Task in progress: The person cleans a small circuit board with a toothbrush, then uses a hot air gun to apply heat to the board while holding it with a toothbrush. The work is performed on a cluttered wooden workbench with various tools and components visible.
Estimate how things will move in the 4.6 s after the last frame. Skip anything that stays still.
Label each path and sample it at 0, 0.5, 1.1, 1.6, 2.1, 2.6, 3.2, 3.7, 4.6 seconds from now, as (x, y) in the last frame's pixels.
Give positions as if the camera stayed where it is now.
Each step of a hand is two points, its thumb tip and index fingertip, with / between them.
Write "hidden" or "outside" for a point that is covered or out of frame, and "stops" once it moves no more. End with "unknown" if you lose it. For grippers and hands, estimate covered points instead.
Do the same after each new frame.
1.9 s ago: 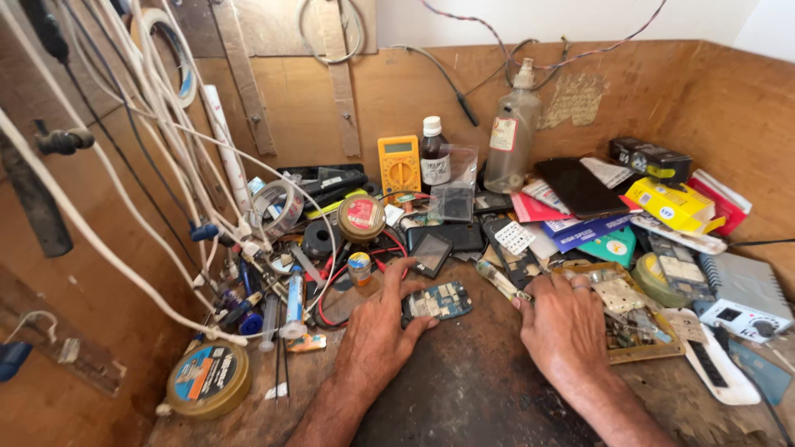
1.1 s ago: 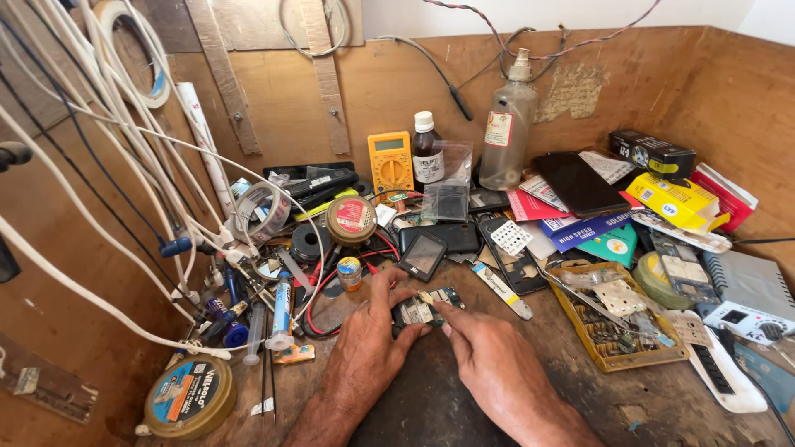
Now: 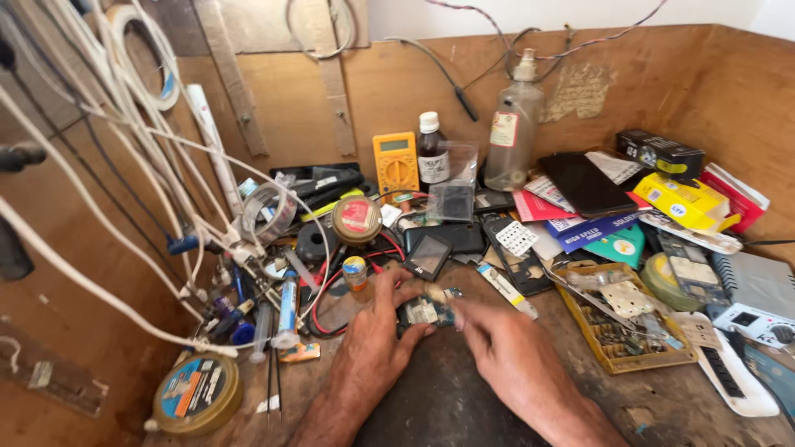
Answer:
small blue phone circuit board: (427, 310) (431, 306) (429, 310) (428, 307) (430, 307) (434, 309) (434, 312) (436, 275) (423, 290)
green and white toothbrush: (457, 313) (482, 348) (470, 306) (467, 332) (479, 354) (533, 315) (506, 331) (511, 323) (520, 308)
left hand: (428, 323)/(397, 272) (427, 326)/(399, 273) (425, 327)/(398, 274) (422, 324)/(395, 273) (418, 326)/(393, 276) (429, 329)/(404, 264) (433, 333)/(395, 256) (440, 308)/(400, 240) (411, 284)/(414, 282)
right hand: (461, 320)/(449, 301) (485, 354)/(479, 331) (474, 314)/(471, 302) (465, 338)/(456, 317) (468, 350)/(457, 323) (524, 321)/(532, 300) (518, 317)/(525, 293) (448, 274)/(446, 260) (432, 285)/(430, 283)

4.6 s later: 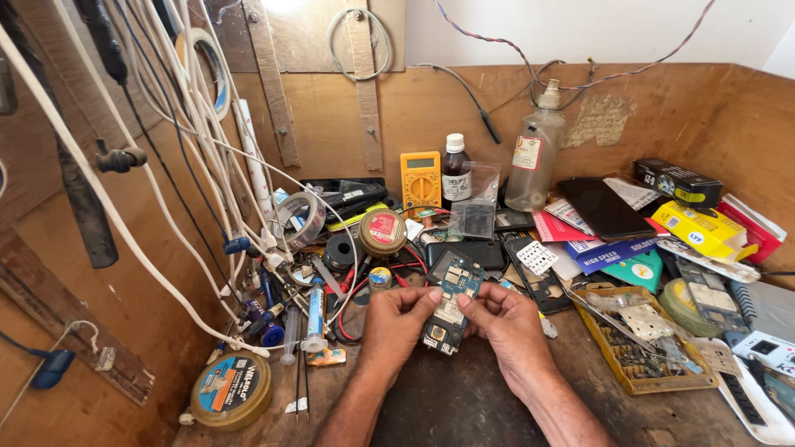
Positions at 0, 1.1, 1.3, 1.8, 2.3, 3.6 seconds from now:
left hand: (442, 297)/(444, 296) (441, 298)/(441, 297) (442, 299)/(442, 299) (442, 297)/(443, 296) (444, 301)/(446, 300) (441, 295)/(450, 311)
right hand: (462, 300)/(459, 297) (463, 310)/(456, 306) (462, 310)/(458, 304) (465, 304)/(459, 303) (460, 304)/(461, 317) (458, 321)/(475, 286)

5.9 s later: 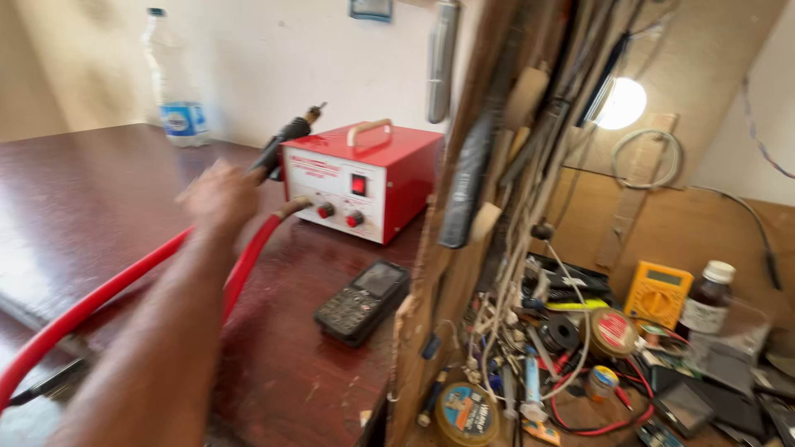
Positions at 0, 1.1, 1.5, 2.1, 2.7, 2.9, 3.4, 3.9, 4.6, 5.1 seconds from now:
hot air gun with black handle and red hose: (278, 145) (259, 144) (249, 118) (308, 210) (447, 425) outside outside outside (732, 389) (735, 399)
left hand: (263, 173)/(237, 177) (227, 167)/(208, 179) (222, 150)/(194, 163) (377, 200)/(369, 167) (608, 427)/(729, 444) outside outside outside (743, 378)/(729, 361) (744, 387)/(730, 369)
right hand: (673, 444)/(702, 419) outside outside outside outside unknown

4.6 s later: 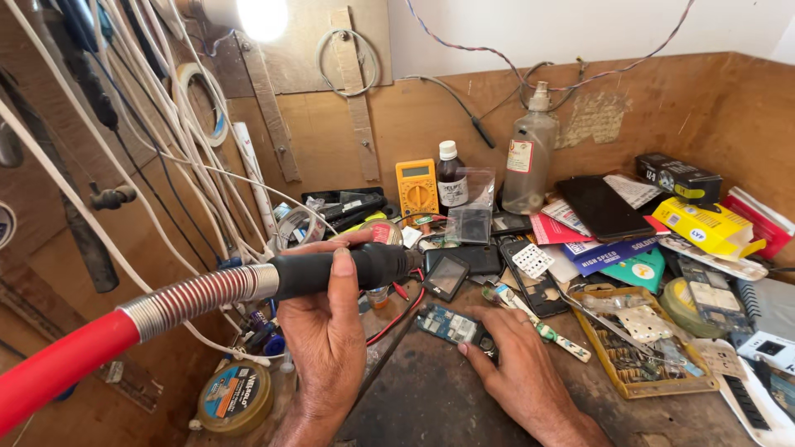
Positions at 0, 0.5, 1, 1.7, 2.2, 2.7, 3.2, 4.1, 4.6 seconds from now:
small blue phone circuit board: (455, 328) (472, 319) (467, 322) (461, 321) (467, 320) stops
hot air gun with black handle and red hose: (345, 269) (338, 280) (322, 295) (388, 239) (394, 247) (413, 249) (387, 239) (426, 243) (413, 247)
left hand: (342, 257)/(344, 244) (334, 266)/(334, 253) (315, 262)/(318, 268) (404, 196)/(406, 224) (417, 207)/(417, 235) (424, 200)/(426, 236) (409, 192)/(414, 222) (435, 201)/(437, 229) (432, 200)/(433, 228)
right hand: (464, 347)/(468, 312) (500, 312)/(496, 321) (470, 343)/(478, 306) (487, 320)/(470, 292) (481, 341)/(477, 296) (482, 339)/(478, 294) (484, 341)/(485, 281) (483, 339)/(486, 284) (492, 315)/(501, 273)

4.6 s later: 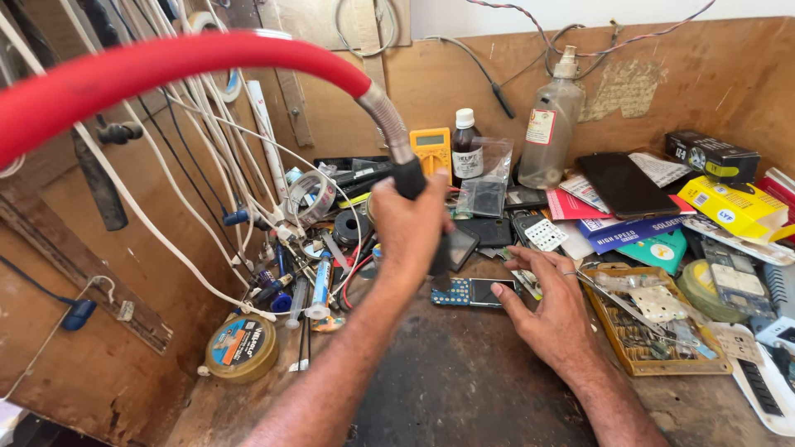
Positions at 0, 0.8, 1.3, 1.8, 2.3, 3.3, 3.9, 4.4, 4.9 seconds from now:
green and white toothbrush: (534, 284) (531, 286) (534, 288) (580, 306) (521, 286) stops
hot air gun with black handle and red hose: (421, 214) (437, 205) (419, 211) (419, 204) (427, 213) (435, 198) (435, 203) (423, 209) (418, 198)
right hand: (498, 290)/(512, 248) (512, 280)/(522, 248) (520, 276)/(528, 249) (491, 309)/(492, 263) (507, 284)/(502, 261) (507, 283)/(498, 264) (510, 286)/(503, 266) stops

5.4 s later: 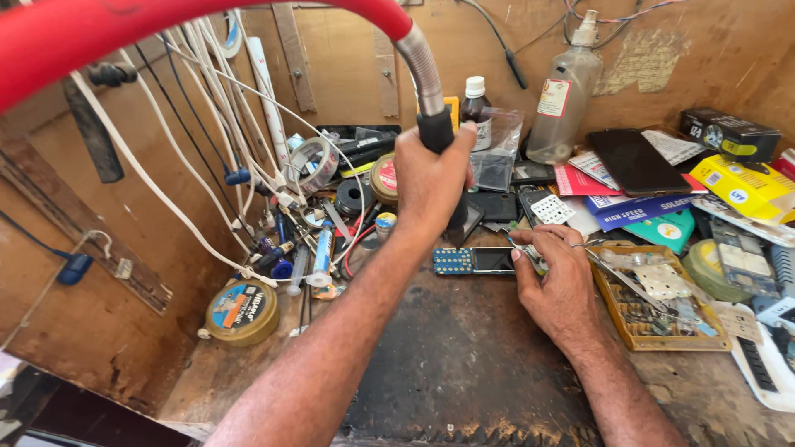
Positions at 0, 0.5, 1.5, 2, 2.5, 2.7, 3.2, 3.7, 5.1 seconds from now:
hot air gun with black handle and red hose: (443, 171) (444, 170) (438, 166) (434, 174) (425, 165) (433, 167) (443, 173) (454, 179) (438, 171)
left hand: (464, 127)/(460, 154) (468, 124)/(465, 152) (461, 123)/(456, 154) (461, 128)/(455, 156) (454, 123)/(453, 146) (459, 126)/(455, 154) (464, 130)/(458, 156) (482, 133)/(473, 166) (465, 130)/(459, 158)

